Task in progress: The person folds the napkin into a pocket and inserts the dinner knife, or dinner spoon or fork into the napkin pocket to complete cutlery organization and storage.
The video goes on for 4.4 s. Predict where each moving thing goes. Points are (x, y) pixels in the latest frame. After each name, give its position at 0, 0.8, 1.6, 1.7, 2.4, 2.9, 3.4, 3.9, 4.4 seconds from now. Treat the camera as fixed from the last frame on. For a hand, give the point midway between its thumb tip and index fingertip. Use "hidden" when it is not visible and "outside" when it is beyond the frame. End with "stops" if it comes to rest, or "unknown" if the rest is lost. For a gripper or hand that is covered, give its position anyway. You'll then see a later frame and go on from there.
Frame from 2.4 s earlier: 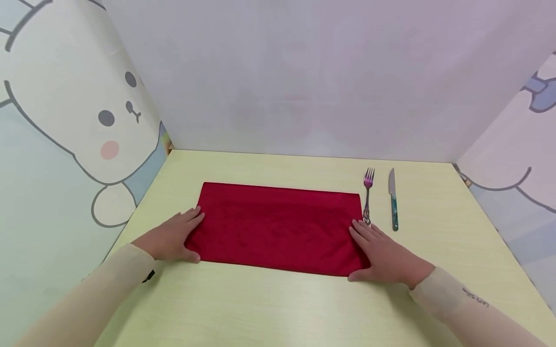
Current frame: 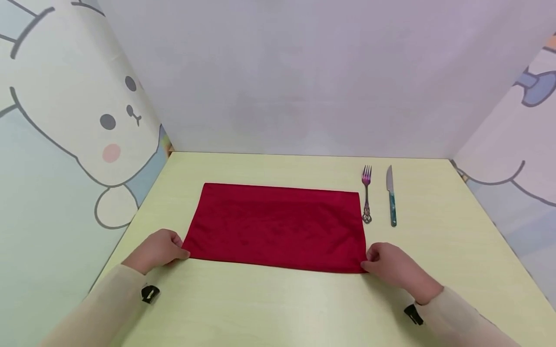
left hand: (179, 257) (285, 199) (345, 178) (350, 181) (355, 193) (358, 193) (360, 190) (363, 188) unknown
right hand: (369, 268) (368, 259) stops

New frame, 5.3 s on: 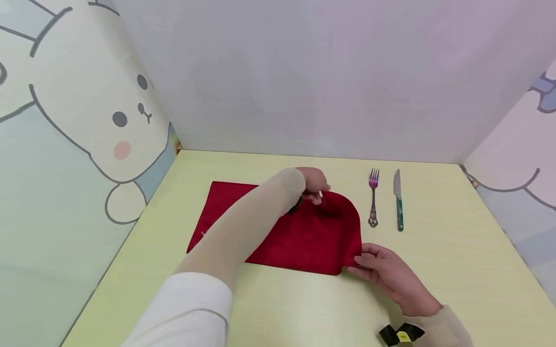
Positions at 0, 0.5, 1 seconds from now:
left hand: (330, 193) (342, 188) unknown

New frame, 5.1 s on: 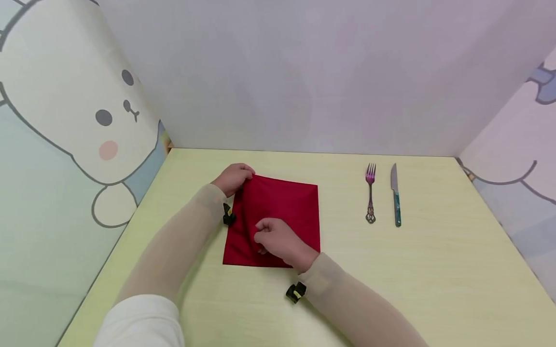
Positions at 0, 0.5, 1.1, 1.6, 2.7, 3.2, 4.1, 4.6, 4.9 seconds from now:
red cloth napkin: (275, 221) (272, 222) (265, 223) (262, 224) stops
left hand: (252, 175) (242, 182) (231, 187) (226, 183) (228, 186) (228, 186) (226, 190) stops
right hand: (253, 239) (247, 245) (240, 248) (237, 245) (225, 253) (219, 264) (220, 288) (260, 238) (277, 214)

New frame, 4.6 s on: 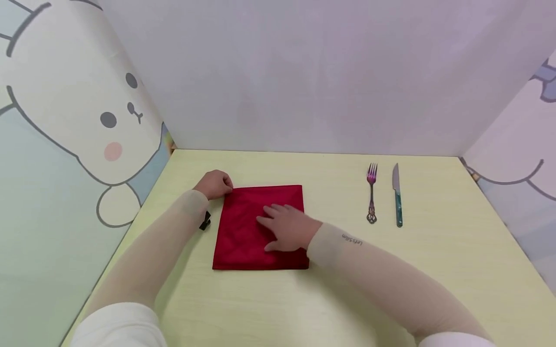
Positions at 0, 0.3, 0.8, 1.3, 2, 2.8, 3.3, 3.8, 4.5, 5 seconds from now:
red cloth napkin: (262, 226) (263, 226) (262, 227) (262, 227) (262, 227) (262, 227) (262, 227) (264, 225) (265, 226) (275, 223)
left hand: (229, 191) (229, 191) (238, 188) (258, 205) (245, 208) (244, 208) (259, 216) (260, 215) (256, 217) (244, 218)
right hand: (260, 237) (277, 214) unknown

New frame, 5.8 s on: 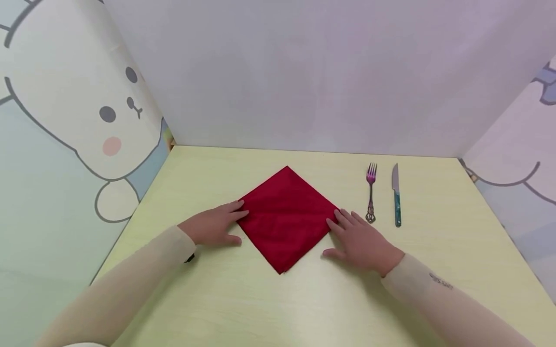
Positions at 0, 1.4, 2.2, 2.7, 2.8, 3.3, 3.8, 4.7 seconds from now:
left hand: (243, 229) (251, 263) (246, 257) (244, 257) (243, 258) (245, 249) (245, 252) (294, 248)
right hand: (328, 239) (321, 219) (318, 247) (325, 260) (325, 260) (324, 260) (325, 259) (331, 258)

